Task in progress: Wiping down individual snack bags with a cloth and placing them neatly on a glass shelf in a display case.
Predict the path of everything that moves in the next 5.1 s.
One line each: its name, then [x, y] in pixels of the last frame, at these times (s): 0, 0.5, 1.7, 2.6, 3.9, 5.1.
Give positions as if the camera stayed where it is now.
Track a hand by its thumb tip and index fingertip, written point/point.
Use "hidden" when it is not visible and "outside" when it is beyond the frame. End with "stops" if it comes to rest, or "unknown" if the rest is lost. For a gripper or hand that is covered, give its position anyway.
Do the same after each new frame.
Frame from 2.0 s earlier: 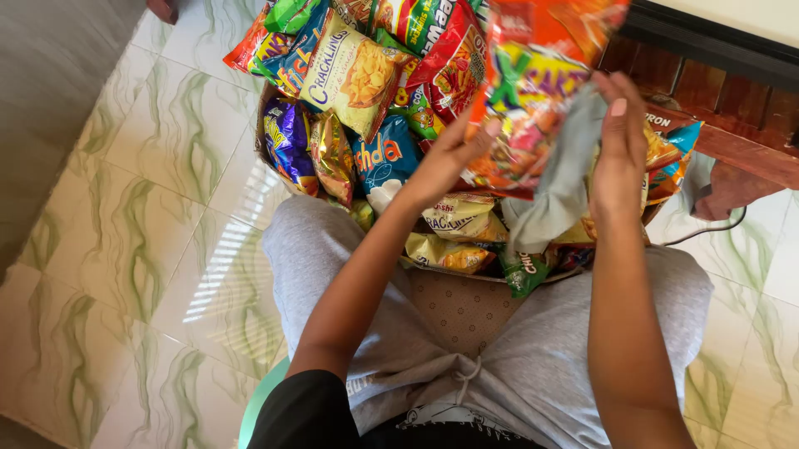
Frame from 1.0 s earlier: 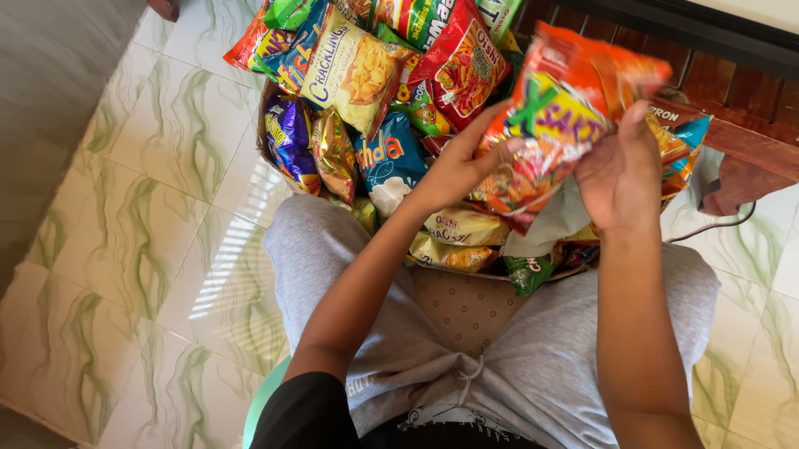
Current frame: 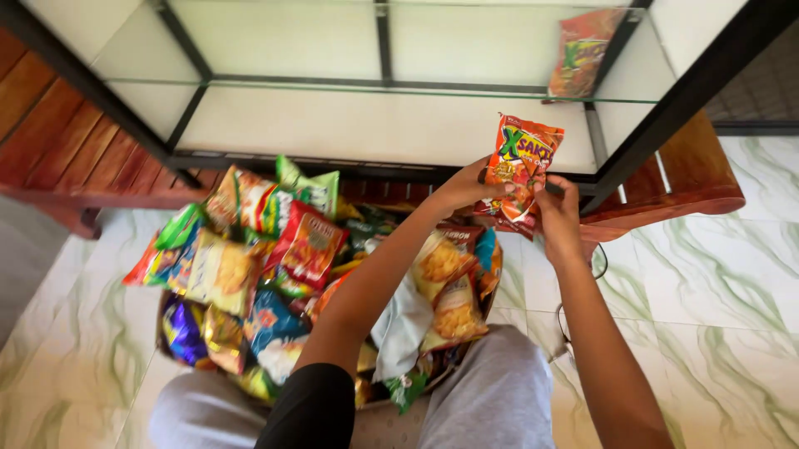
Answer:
orange X-Sakto corn chips bag: [519, 166] [574, 94] hidden hidden hidden hidden
orange X-Sakto corn chips bag: [332, 294] [332, 294] [332, 294] [332, 294] [364, 248] [371, 224]
pale blue wiping cloth: [399, 322] [399, 322] [399, 322] [458, 272] [399, 247] [394, 274]
left hand: [513, 188]/[508, 158] [565, 121]/[560, 96] [441, 214]/[430, 169] [347, 262]/[346, 251] [375, 299]/[361, 240] [384, 290]/[366, 230]
right hand: [538, 185]/[546, 178] [547, 173]/[559, 147] [553, 156]/[550, 141] [452, 220]/[452, 211] [372, 215]/[380, 200] [385, 260]/[379, 241]

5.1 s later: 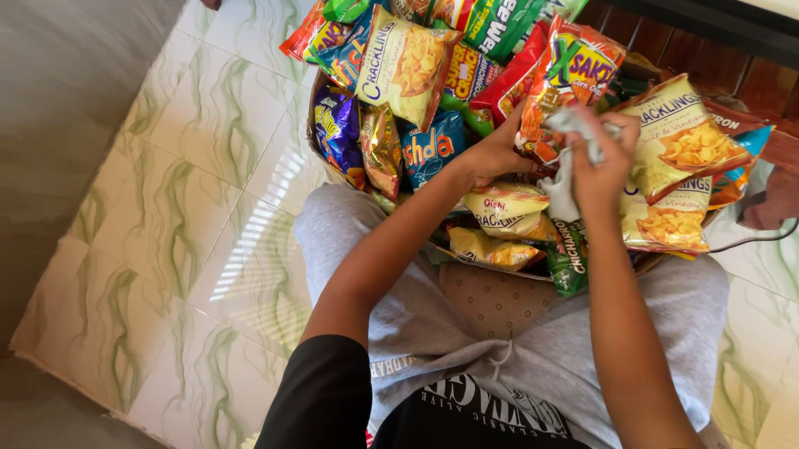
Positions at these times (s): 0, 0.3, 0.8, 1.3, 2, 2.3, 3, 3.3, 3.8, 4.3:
pale blue wiping cloth: [569, 156] [548, 176] [543, 179] [564, 174] [563, 175] [563, 175] [564, 176] [546, 179] [541, 183] [582, 197]
left hand: [535, 172]/[536, 95] [532, 172]/[532, 94] [531, 113]/[531, 94] [540, 166]/[532, 91] [523, 172]/[529, 95] [527, 170]/[532, 89] [527, 170]/[533, 90] [535, 128]/[528, 92] [528, 110]/[532, 89] [537, 163]/[537, 85]
right hand: [569, 136]/[579, 107] [539, 165]/[535, 152] [552, 180]/[523, 162] [566, 156]/[578, 128] [565, 155]/[568, 138] [566, 154]/[570, 138] [565, 155]/[569, 138] [546, 177]/[528, 156] [544, 180]/[519, 164] [591, 160]/[578, 142]

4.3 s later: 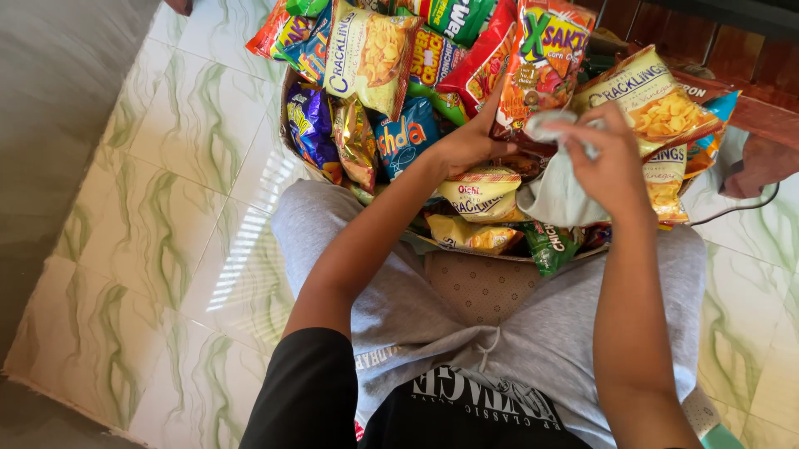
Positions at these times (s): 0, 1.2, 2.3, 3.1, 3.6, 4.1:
orange X-Sakto corn chips bag: [543, 65] [558, 64] [579, 63] [542, 106] [481, 21] [712, 27]
pale blue wiping cloth: [558, 181] [537, 124] [561, 186] [566, 33] [524, 108] [502, 119]
left hand: [515, 151]/[509, 75] [505, 149]/[514, 94] [559, 137]/[566, 90] [543, 158]/[555, 103] [486, 110]/[462, 18] [624, 163]/[653, 42]
right hand: [565, 144]/[550, 127] [530, 110]/[526, 86] [577, 78]/[613, 44] [558, 56]/[582, 1] [523, 144]/[521, 116] [653, 92]/[675, 50]

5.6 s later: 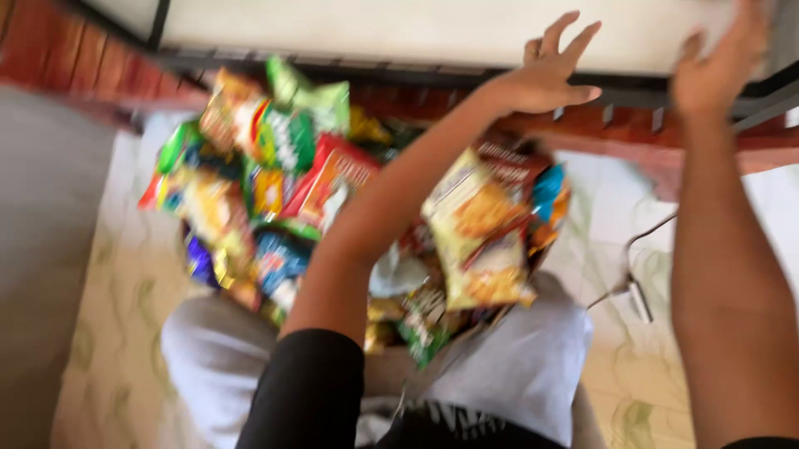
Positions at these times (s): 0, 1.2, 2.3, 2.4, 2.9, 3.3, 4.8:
pale blue wiping cloth: [390, 264] [462, 167] [457, 170] [456, 184] [437, 160] [441, 179] [508, 182]
yellow Oishi Cracklings bag: [284, 302] [284, 302] [284, 302] [284, 302] [284, 302] [284, 302] [331, 181]
left hand: [591, 94]/[587, 25] [368, 172]/[356, 165] [311, 169]/[372, 162] [355, 207]/[344, 134] [319, 170]/[271, 112] [259, 167]/[254, 149] [328, 168]/[315, 135]
right hand: [706, 42]/outside [513, 164]/[511, 162] [425, 226]/[425, 173] [454, 196]/[457, 165] [485, 208]/[531, 167] [509, 206]/[522, 206] [526, 189]/[516, 148]

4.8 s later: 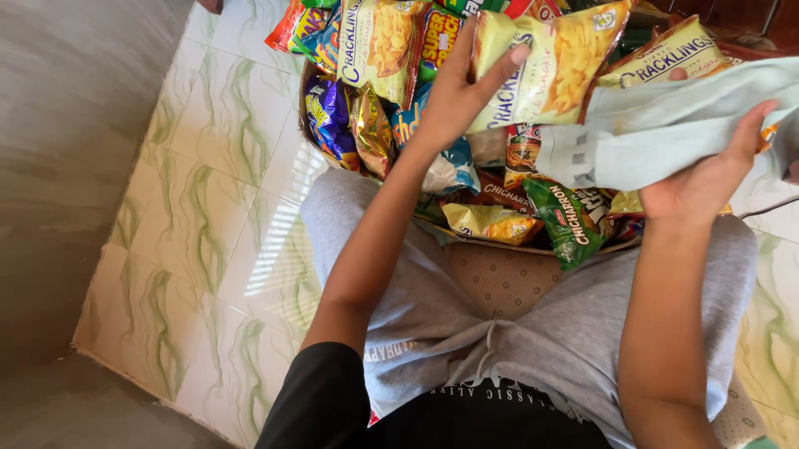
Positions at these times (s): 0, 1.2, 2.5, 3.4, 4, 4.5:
pale blue wiping cloth: [668, 131] [578, 90] [575, 87] [609, 43] [647, 110] [652, 36]
yellow Oishi Cracklings bag: [547, 69] [563, 119] [545, 123] [558, 70] [570, 62] [590, 55]
left hand: [524, 63]/[508, 27] [537, 91]/[569, 95] [514, 99]/[547, 102] [493, 56]/[565, 27] [555, 99]/[557, 64] [579, 122]/[578, 44]
right hand: [771, 109]/[745, 70] [564, 118]/[568, 89] [583, 58]/[591, 37] [519, 117]/[602, 29] [675, 60]/[689, 40] outside

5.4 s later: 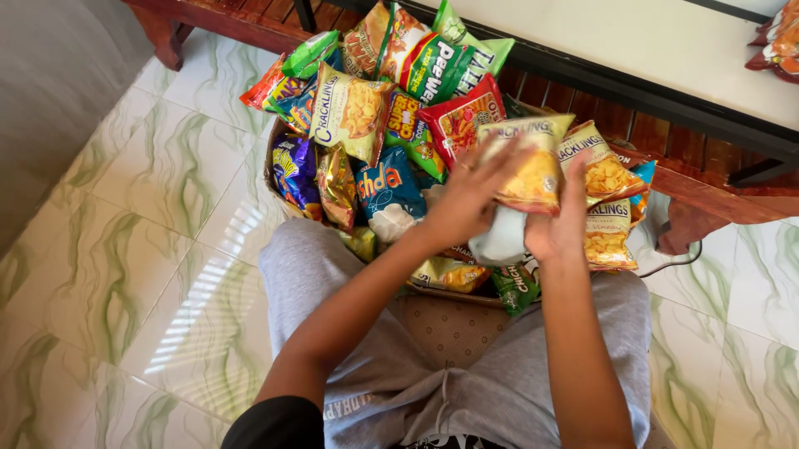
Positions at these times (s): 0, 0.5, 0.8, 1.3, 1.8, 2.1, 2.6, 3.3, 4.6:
pale blue wiping cloth: [502, 237] [503, 241] [531, 178] [513, 170] [497, 232] [512, 215] [489, 175] [447, 216] [447, 216]
yellow Oishi Cracklings bag: [527, 162] [511, 153] [485, 139] [488, 167] [445, 136] [464, 139] [466, 173] [413, 109] [621, 64]
left hand: [500, 200]/[509, 128] [485, 183]/[493, 159] [483, 178]/[468, 125] [495, 182]/[481, 137] [422, 123]/[439, 125] [433, 131]/[445, 131] [455, 154]/[464, 148] [402, 116]/[388, 84] [625, 126]/[613, 96]
right hand: [580, 159]/[547, 137] [524, 178]/[524, 169] [546, 176]/[564, 142] [529, 141]/[540, 105] [465, 229]/[448, 201] [556, 189]/[559, 164] [497, 152]/[500, 120] [464, 197]/[453, 177] [648, 64]/[647, 57]

